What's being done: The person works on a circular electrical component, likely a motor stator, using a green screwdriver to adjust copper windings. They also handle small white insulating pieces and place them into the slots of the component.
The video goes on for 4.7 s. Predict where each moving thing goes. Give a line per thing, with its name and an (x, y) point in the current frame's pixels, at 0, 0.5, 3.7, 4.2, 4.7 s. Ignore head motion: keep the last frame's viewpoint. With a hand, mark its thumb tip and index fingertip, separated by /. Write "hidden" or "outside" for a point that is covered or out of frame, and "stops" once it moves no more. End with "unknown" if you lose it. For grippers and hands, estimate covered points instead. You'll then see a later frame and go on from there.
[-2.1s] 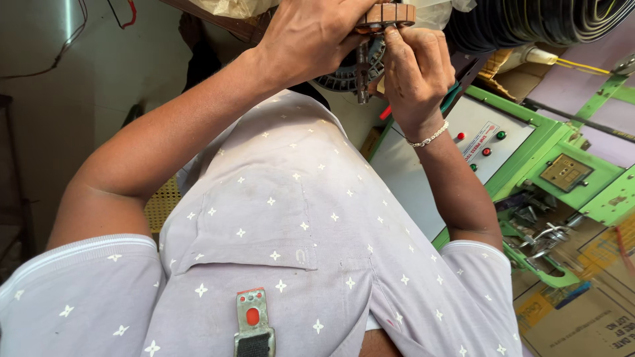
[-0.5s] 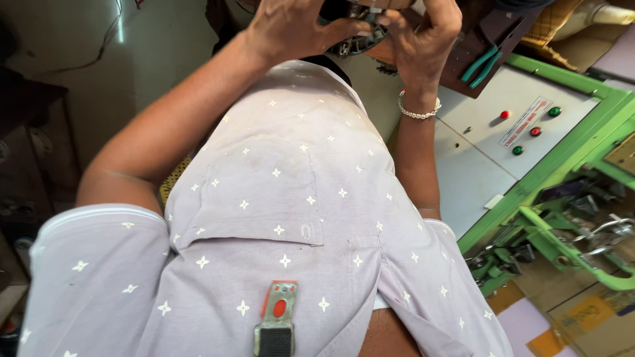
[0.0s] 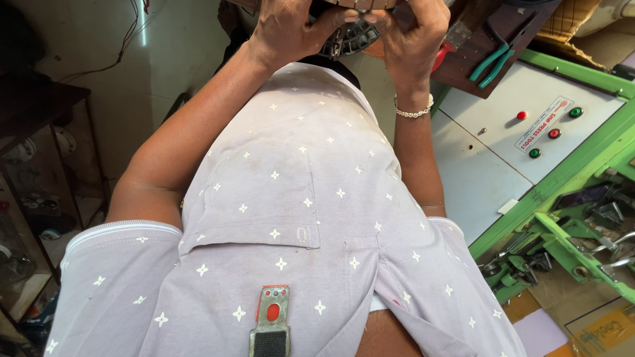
right hand: (365, 17)/outside (363, 22)/outside outside unknown

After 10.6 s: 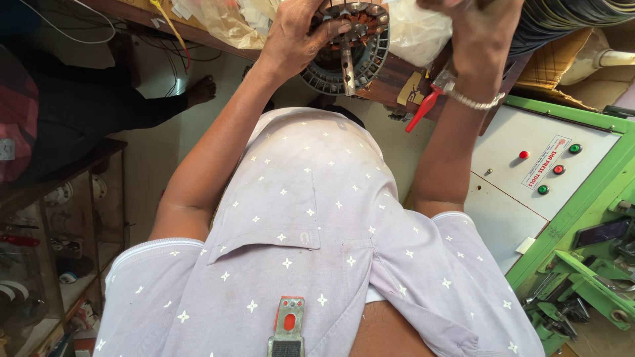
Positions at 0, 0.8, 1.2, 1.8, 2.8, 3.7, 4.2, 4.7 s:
copper-wound stator with shaft: (350, 21) (341, 15) (342, 22) (337, 22) (359, 27) (364, 19) stops
green screwdriver: hidden outside outside outside (399, 21) hidden hidden hidden
left hand: (347, 28)/(336, 5) (339, 26)/outside (337, 28)/outside (334, 26)/outside (344, 52)/(359, 6) outside/(230, 9) unknown
right hand: outside (383, 3)/outside (371, 5)/outside outside (394, 25)/(395, 29) (403, 7)/(393, 4) (396, 48)/(387, 49) (444, 53)/(427, 51)

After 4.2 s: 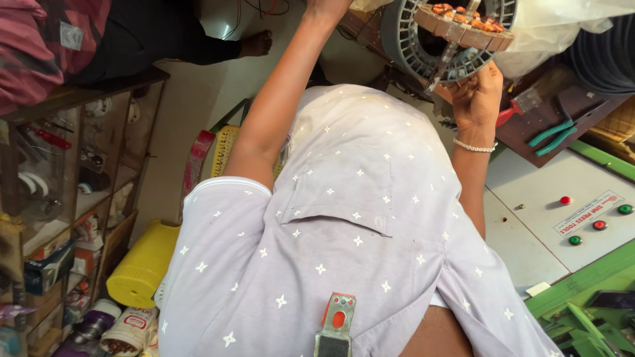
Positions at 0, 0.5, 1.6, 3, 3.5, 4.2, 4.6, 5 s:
small white insulating piece: hidden hidden outside (479, 66) (477, 55) (468, 40) (479, 28) (484, 32)
right hand: (480, 56)/(470, 54) (529, 74)/(510, 66) (563, 43)/(535, 36) (493, 77)/(507, 71) (484, 63)/(493, 50) (465, 46)/(463, 36) (477, 38)/(471, 34) (487, 45)/(496, 29)

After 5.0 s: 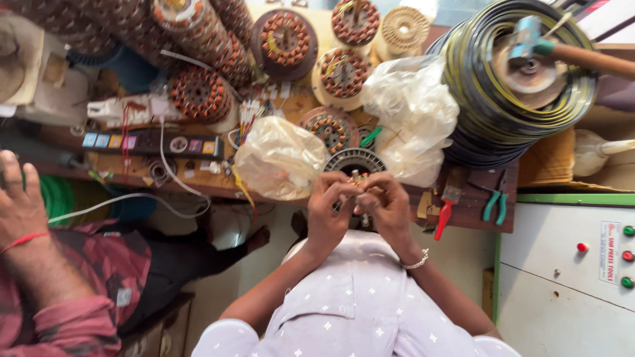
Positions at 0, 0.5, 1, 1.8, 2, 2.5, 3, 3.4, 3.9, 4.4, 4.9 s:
copper-wound stator with shaft: (357, 181) (357, 181) (357, 181) (357, 181) (357, 181) (357, 181) (357, 181) (369, 176) (364, 175) (363, 170) (364, 166)
small white insulating piece: (357, 190) (354, 198) (356, 198) (355, 204) (351, 202) (356, 209) (370, 218) (406, 191) (401, 179) (372, 144) (361, 138)
left hand: (353, 197)/(356, 191) (350, 199)/(354, 192) (352, 201)/(355, 192) (352, 206)/(351, 203) (353, 204)/(350, 200) (352, 212)/(351, 206) (363, 223)/(366, 213) (364, 215)/(371, 179) (358, 192)/(366, 163) (363, 185)/(363, 156) (367, 175)/(363, 151)
right hand: (365, 194)/(366, 185) (357, 202)/(360, 194) (360, 203)/(362, 196) (361, 209)/(361, 201) (360, 201)/(357, 197) (359, 215)/(359, 205) (375, 219)/(376, 218) (409, 195)/(410, 192) (402, 182)/(407, 178) (377, 148)/(376, 143) (369, 139)/(367, 135)

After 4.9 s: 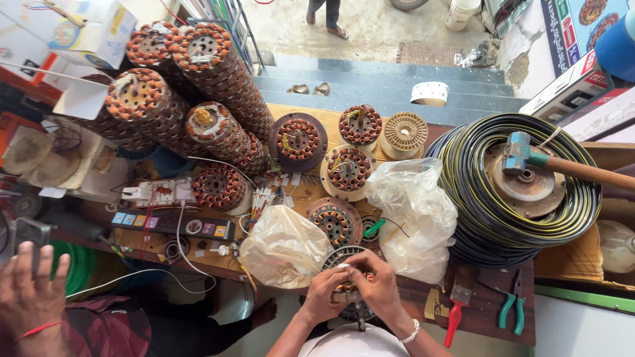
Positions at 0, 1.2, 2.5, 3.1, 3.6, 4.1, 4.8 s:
copper-wound stator with shaft: (348, 290) (350, 283) (360, 300) (359, 305) (358, 305) (363, 303) (367, 304)
small white insulating piece: (343, 266) (339, 266) (366, 275) (366, 286) (363, 280) (373, 276) (362, 322)
left hand: (352, 296)/(348, 274) (359, 287)/(353, 271) (357, 307)/(356, 291) (355, 311)/(353, 297) (359, 308)/(357, 295) stops
right hand: (351, 268)/(349, 264) (345, 269)/(346, 263) (372, 275)/(373, 274) (372, 284)/(373, 283) (370, 281)/(371, 280) (379, 277)/(378, 276) (485, 344)/(498, 348)

